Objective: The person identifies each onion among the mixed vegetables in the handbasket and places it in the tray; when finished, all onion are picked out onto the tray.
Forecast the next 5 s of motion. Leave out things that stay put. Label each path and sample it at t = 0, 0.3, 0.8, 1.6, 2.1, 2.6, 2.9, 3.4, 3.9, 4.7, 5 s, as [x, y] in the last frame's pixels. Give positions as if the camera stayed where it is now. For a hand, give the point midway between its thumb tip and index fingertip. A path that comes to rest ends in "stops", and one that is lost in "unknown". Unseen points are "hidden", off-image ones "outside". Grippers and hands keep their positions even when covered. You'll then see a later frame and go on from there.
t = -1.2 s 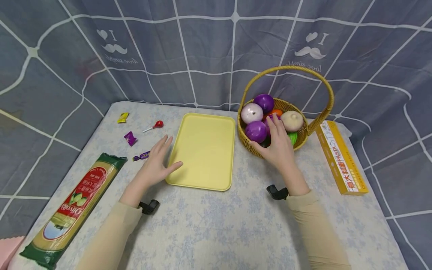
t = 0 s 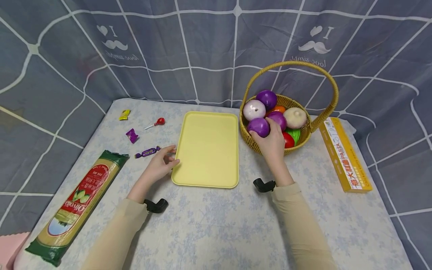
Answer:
violet onion: [259, 128] [258, 128] [256, 123] [208, 129] [202, 131] stops
right hand: [256, 125] [256, 125] [254, 121] [207, 125] [202, 127] [206, 128] [212, 127] [260, 119] [278, 118] [273, 121] [273, 122]

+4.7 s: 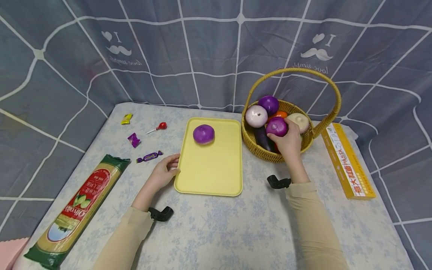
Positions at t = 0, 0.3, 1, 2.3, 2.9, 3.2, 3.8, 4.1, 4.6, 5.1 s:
small magenta onion: [277, 127] [277, 128] [273, 127] [225, 140] [227, 139] [230, 138] stops
right hand: [275, 126] [276, 127] [272, 126] [225, 138] [227, 137] [230, 140] [268, 134] [294, 129] [300, 127] [293, 122]

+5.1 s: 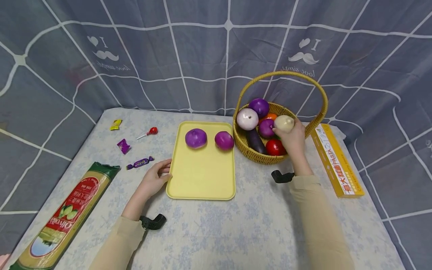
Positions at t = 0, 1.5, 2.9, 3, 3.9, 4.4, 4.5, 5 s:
cream onion: [284, 124] [229, 143] [197, 159] stops
right hand: [283, 123] [226, 142] [194, 157] [194, 157] [201, 151] [243, 125] [249, 123] [252, 119]

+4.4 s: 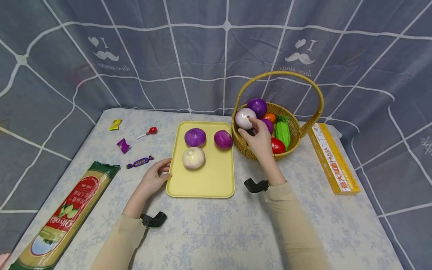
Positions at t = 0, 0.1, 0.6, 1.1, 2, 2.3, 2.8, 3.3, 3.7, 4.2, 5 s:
pale lilac onion: [246, 119] [246, 119] [246, 118] [246, 119] [245, 121] [240, 130] [226, 149] [219, 159] stops
right hand: [242, 124] [247, 122] [250, 118] [245, 118] [245, 122] [239, 131] [226, 150] [218, 158] [218, 158] [217, 160] [246, 128]

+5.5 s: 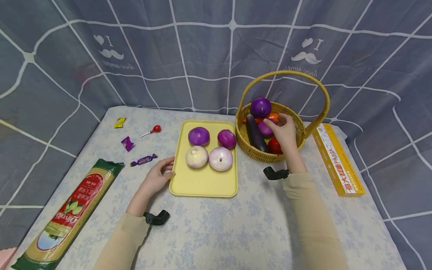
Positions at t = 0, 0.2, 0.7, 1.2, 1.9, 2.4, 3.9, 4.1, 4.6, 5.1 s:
large magenta onion: [267, 128] [267, 128] [267, 127] [267, 128] [271, 125] [269, 126] [210, 173] [201, 178] [195, 181] [195, 182]
right hand: [271, 116] [272, 117] [270, 120] [270, 125] [272, 123] [270, 124] [208, 172] [199, 177] [193, 179] [198, 177]

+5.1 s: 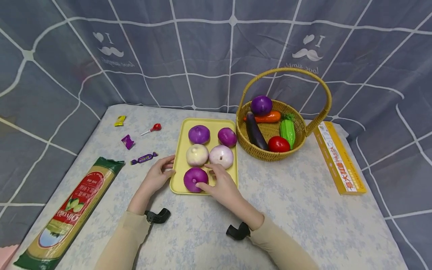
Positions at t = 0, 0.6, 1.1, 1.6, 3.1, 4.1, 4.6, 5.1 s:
dark purple onion: [262, 106] [262, 106] [262, 106] [261, 106] [264, 108] [250, 145] [230, 173] [223, 177]
right hand: [198, 175] [233, 140] [258, 105] [265, 100] [267, 106] [253, 145] [231, 172] [223, 177]

